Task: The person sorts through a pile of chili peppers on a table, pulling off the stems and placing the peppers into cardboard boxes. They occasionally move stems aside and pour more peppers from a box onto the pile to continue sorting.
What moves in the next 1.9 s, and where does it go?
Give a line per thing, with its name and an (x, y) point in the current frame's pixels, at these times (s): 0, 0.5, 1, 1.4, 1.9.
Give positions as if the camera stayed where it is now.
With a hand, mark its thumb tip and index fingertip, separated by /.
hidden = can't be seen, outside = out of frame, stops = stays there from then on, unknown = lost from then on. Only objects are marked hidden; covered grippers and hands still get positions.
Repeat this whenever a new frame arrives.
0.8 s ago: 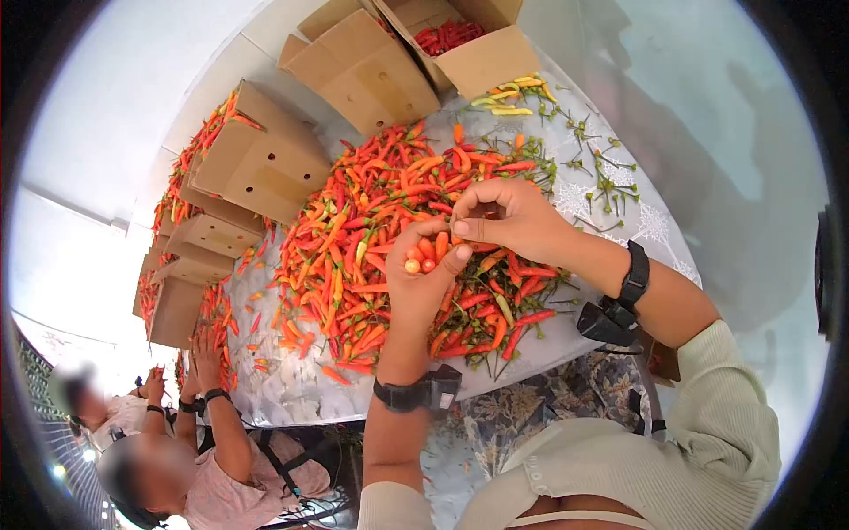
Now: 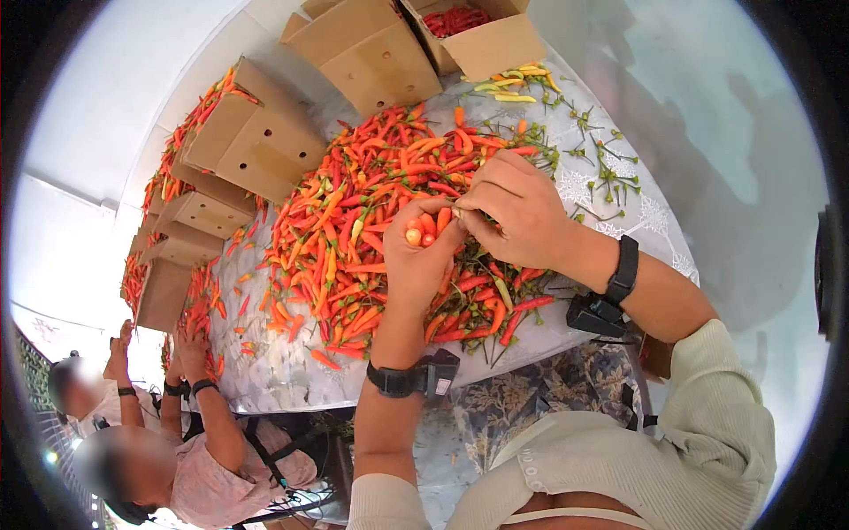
bunch of orange-red chili peppers: (426, 228) (420, 230) (415, 224) (379, 224) (402, 222)
red chili pepper with stem: hidden hidden (511, 238) (515, 251) (465, 204)
left hand: (460, 221)/(452, 207) (463, 221)/(451, 209) (444, 210)/(442, 201) (393, 205)/(399, 200) (428, 202)/(422, 203)
right hand: (470, 211)/(478, 207) (452, 201)/(466, 202) (470, 165)/(478, 174) (529, 263)/(517, 249) (471, 196)/(468, 184)

